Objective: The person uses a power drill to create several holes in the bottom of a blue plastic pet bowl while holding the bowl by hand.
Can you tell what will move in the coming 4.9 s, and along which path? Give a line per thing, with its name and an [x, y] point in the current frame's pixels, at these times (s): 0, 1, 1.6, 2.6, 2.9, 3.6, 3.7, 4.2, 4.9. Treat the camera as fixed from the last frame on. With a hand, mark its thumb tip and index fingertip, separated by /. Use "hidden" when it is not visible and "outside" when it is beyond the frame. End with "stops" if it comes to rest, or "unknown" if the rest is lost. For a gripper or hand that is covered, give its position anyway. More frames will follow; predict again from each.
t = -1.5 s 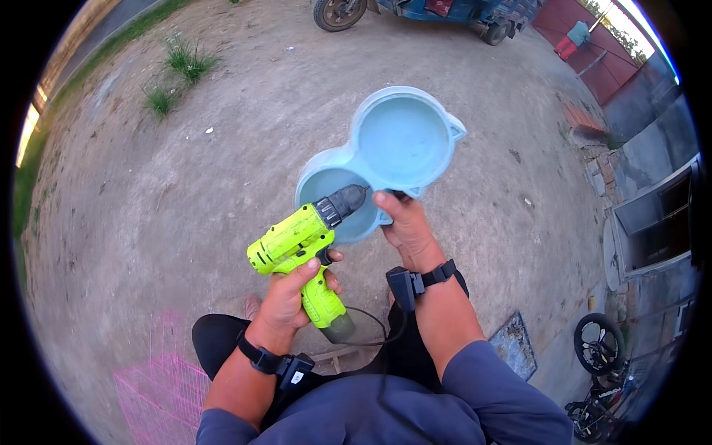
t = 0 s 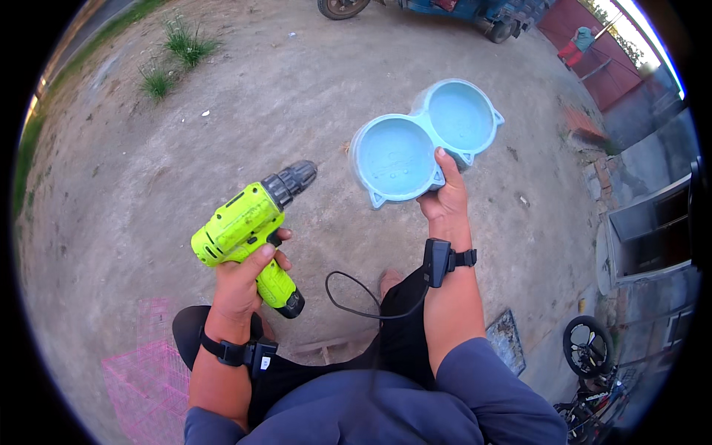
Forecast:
lime green cordless drill: [243, 225] [243, 214] [234, 217] [261, 237] [262, 237] [261, 238] [261, 238] [261, 238] [267, 239]
light blue double pet bowl: [426, 137] [324, 174] [319, 153] [328, 134] stops
left hand: [272, 248]/[264, 216] [281, 223]/[259, 201] [267, 218]/[246, 201] [292, 254]/[284, 224] stops
right hand: [439, 148]/[428, 136] [371, 175]/[345, 167] [345, 195]/[347, 168] [351, 171]/[359, 149] [353, 168]/[359, 147] [355, 167]/[356, 148] [356, 167]/[356, 148] [356, 167]/[355, 149] [355, 172]/[373, 136]

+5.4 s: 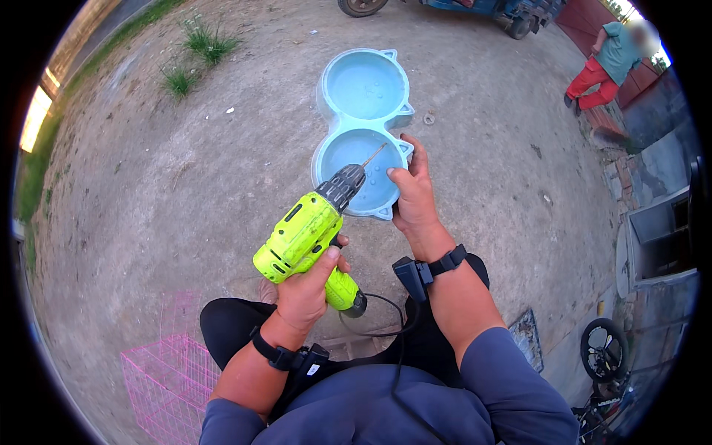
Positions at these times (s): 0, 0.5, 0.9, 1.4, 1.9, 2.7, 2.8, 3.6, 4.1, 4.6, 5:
left hand: [335, 251]/[328, 225] [336, 250]/[327, 222] [337, 251]/[330, 224] [339, 249]/[334, 225] [344, 248]/[339, 227] [345, 247]/[342, 229] [344, 246]/[342, 229] [344, 244]/[343, 227] stops

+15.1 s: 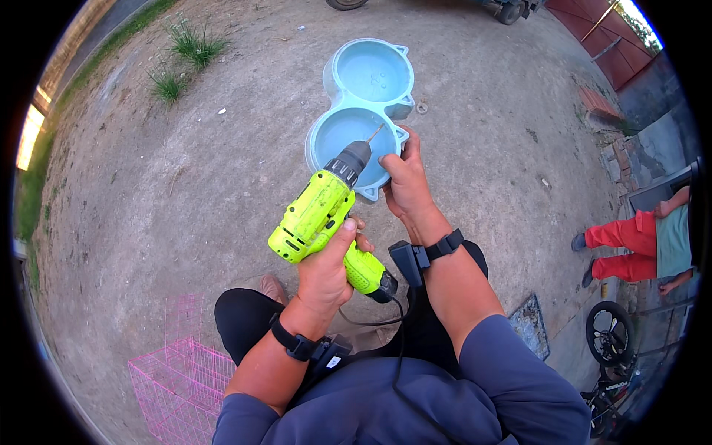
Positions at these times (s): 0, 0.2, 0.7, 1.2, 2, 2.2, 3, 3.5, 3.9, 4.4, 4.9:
lime green cordless drill: [316, 215] [316, 215] [316, 213] [305, 219] [265, 221] [265, 220] [296, 227] [321, 217] [317, 217] stops
light blue double pet bowl: [363, 109] [362, 109] [359, 112] [396, 98] [412, 109] [408, 109] [386, 120] [375, 126] [369, 127] stops
left hand: [350, 223]/[347, 208] [350, 223]/[346, 207] [351, 220]/[347, 204] [332, 231]/[330, 212] [292, 231]/[288, 205] [294, 232]/[290, 205] [330, 247]/[325, 218] [354, 231]/[350, 211] [349, 227]/[345, 208] stops
right hand: [382, 157]/[391, 125] [382, 157]/[391, 125] [378, 157]/[389, 128] [409, 146]/[436, 116] [438, 146]/[436, 125] [442, 142]/[425, 127] [419, 151]/[418, 125] [399, 147]/[407, 131] [392, 149]/[400, 133] stops

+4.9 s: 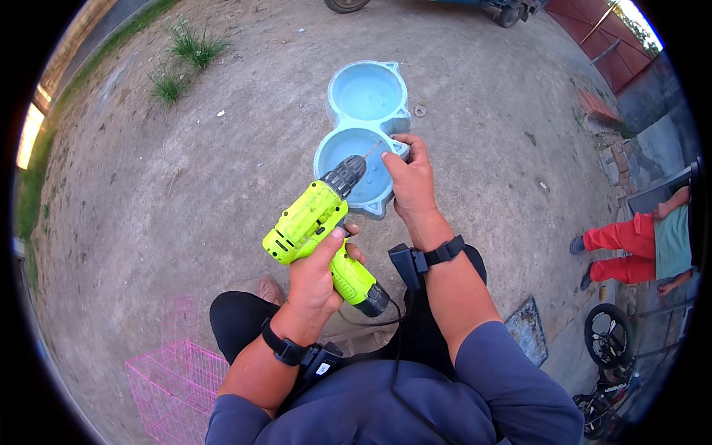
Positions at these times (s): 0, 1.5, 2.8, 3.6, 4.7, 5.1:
lime green cordless drill: [309, 220] [305, 227] [296, 224] [281, 227] [252, 196] [307, 202]
light blue double pet bowl: [360, 129] [360, 123] [364, 127] [351, 145] [355, 223] [360, 223]
left hand: [340, 232]/[337, 214] [320, 241]/[330, 223] [310, 242]/[320, 223] [312, 250]/[308, 224] [275, 211]/[268, 202] [320, 226]/[315, 212]
right hand: [384, 153]/[394, 139] [378, 160]/[392, 141] [383, 164]/[401, 140] [382, 169]/[397, 134] [401, 204]/[377, 175] [417, 193]/[369, 187]

